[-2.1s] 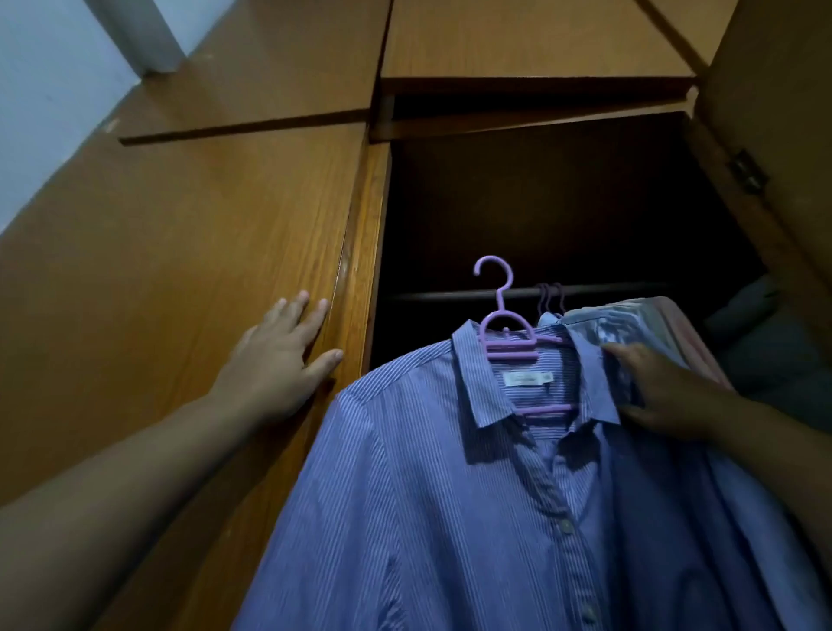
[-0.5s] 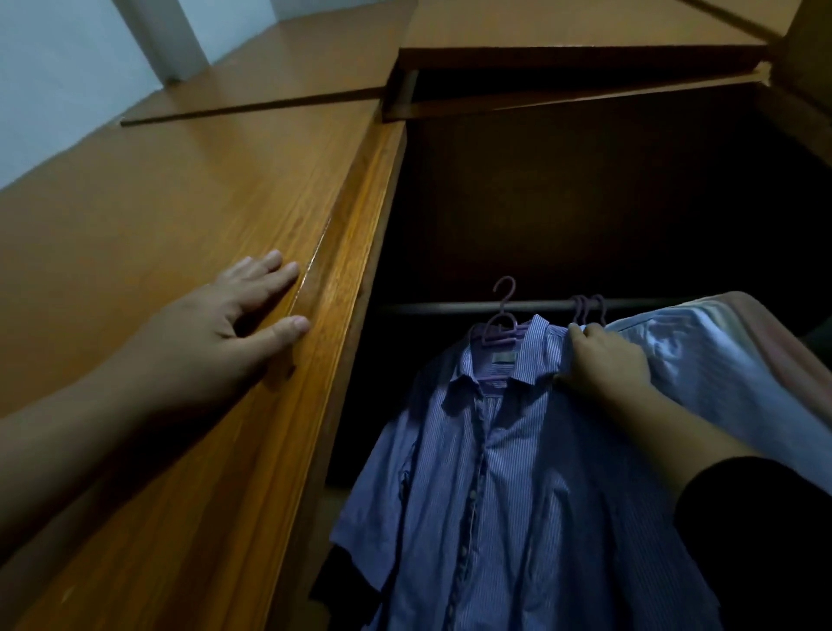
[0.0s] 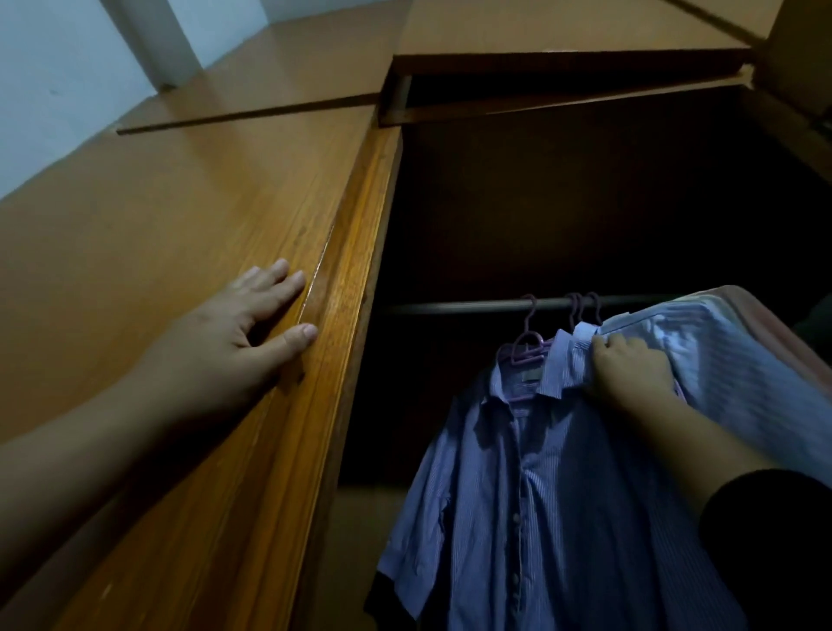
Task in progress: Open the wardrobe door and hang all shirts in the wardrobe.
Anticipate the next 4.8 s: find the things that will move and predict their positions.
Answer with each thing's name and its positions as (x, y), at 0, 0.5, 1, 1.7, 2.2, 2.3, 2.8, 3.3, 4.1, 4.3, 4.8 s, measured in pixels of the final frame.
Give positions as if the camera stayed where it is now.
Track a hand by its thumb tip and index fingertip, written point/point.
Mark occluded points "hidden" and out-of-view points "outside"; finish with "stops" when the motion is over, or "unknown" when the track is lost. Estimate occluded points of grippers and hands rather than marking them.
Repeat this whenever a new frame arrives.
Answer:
blue striped shirt on hanger: (553, 540) outside outside outside outside hidden hidden hidden hidden hidden hidden

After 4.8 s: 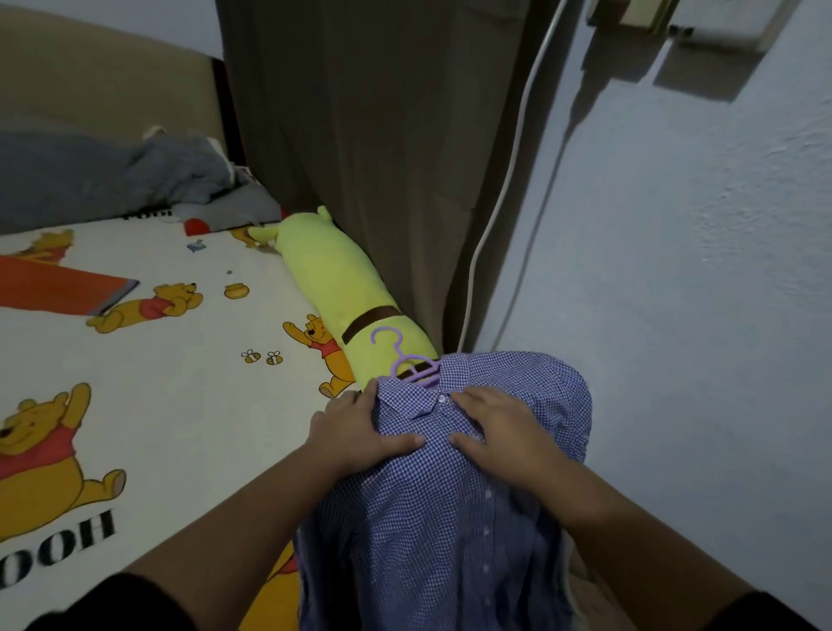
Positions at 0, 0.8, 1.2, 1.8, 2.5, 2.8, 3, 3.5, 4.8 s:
blue checkered shirt on hanger: (449, 507) (503, 510) (565, 563) (484, 567) (489, 568) (502, 569) (504, 574) (508, 558) hidden
white shirt with pink collar trim on hanger: hidden hidden (440, 435) (394, 473) (425, 420) (439, 393) (440, 387) (485, 301) hidden
left hand: (427, 436)/(376, 372) (490, 415)/(492, 304) (558, 392)/(536, 318) (428, 425)/(385, 409) (432, 400)/(400, 365) (426, 388)/(406, 358) (427, 393)/(414, 350) (452, 335)/(448, 267) unknown
right hand: (444, 431)/(446, 380) (554, 317)/(635, 211) (611, 407)/(642, 299) (489, 443)/(491, 351) (500, 422)/(510, 328) (529, 398)/(559, 295) (531, 386)/(567, 282) (560, 315)/(624, 191) unknown

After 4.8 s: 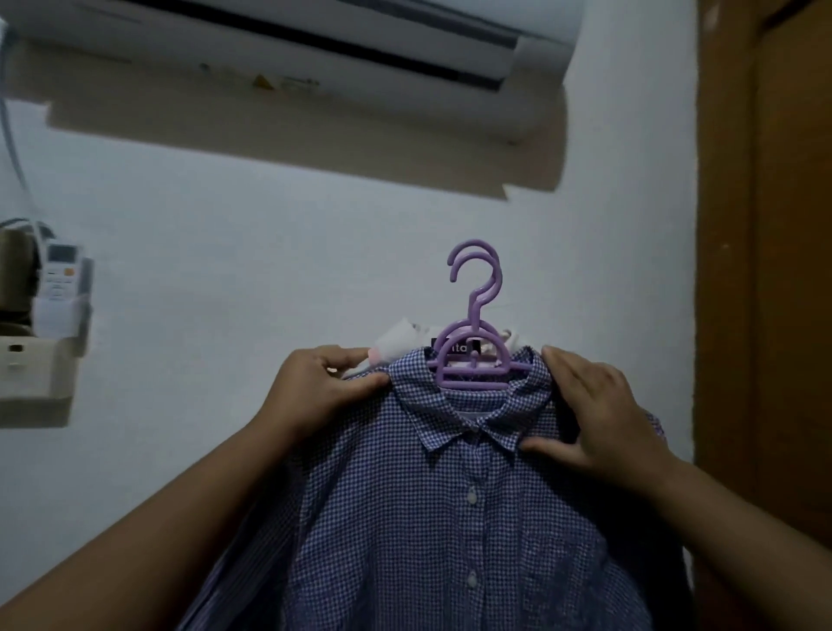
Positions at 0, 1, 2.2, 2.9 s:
blue checkered shirt on hanger: (462, 520) outside hidden hidden
white shirt with pink collar trim on hanger: (403, 345) outside outside outside
left hand: (387, 382)/(385, 359) outside outside outside
right hand: (517, 435)/(539, 351) outside unknown

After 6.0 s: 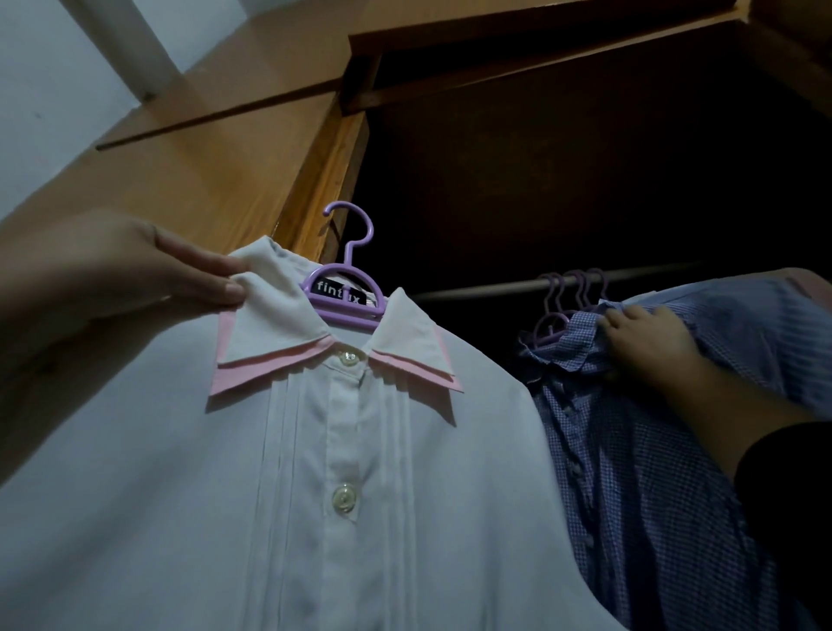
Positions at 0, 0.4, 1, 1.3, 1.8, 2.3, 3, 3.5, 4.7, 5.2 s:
white shirt with pink collar trim on hanger: hidden hidden (315, 528) (291, 558) (332, 598) (559, 555) (532, 522) (535, 498) (584, 500) (641, 509)

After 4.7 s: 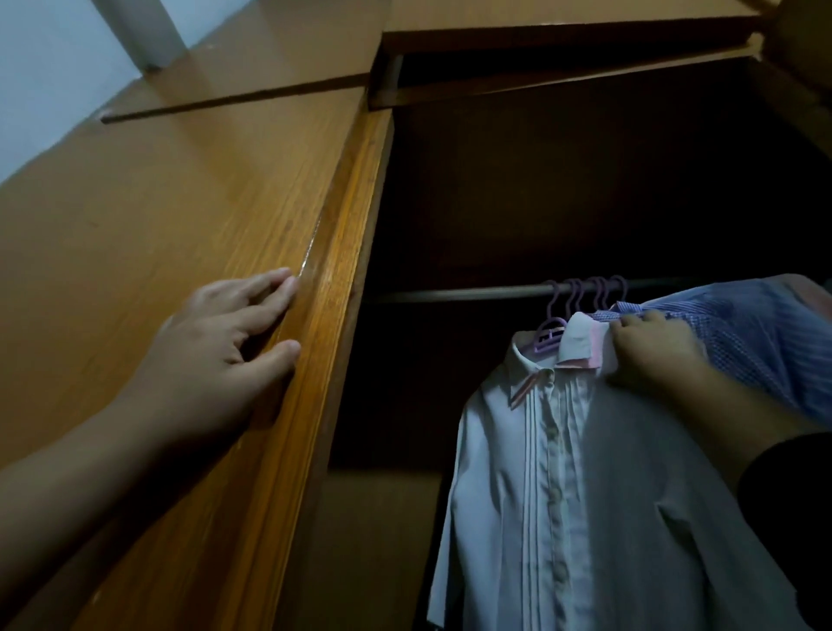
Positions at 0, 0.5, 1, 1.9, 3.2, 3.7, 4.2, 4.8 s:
white shirt with pink collar trim on hanger: (591, 494) (639, 503) (630, 519) outside stops
right hand: (603, 369)/(615, 319) (629, 375)/(643, 317) (611, 387)/(636, 324) (645, 566)/(673, 421) unknown

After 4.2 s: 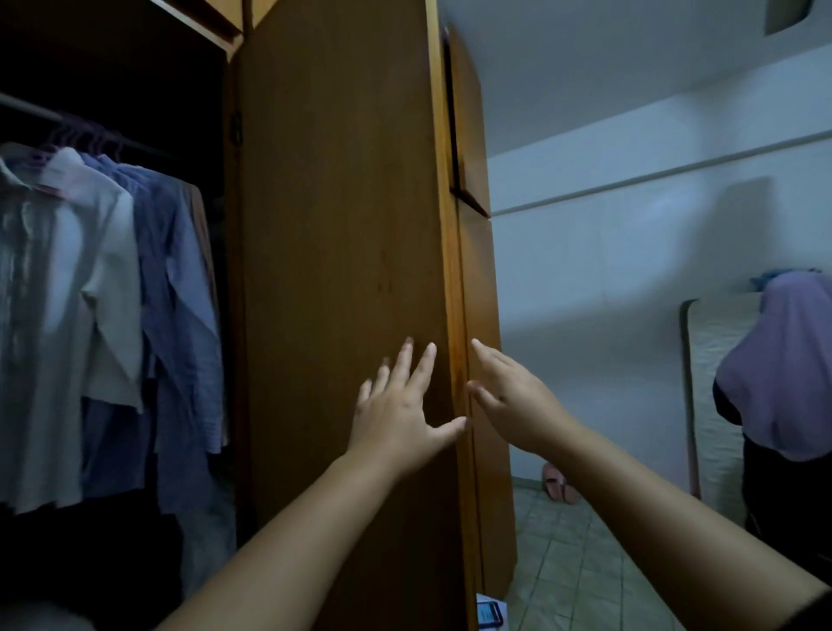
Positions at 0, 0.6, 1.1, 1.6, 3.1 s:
wooden wardrobe door with sticker: (351, 312) (315, 336) (203, 350) (142, 346) (132, 350)
left hand: (468, 410)/(432, 335) (440, 427)/(414, 343) (251, 475)/(197, 350) outside outside
right hand: (464, 378)/(469, 330) (446, 389)/(427, 347) (230, 446)/(223, 370) outside outside

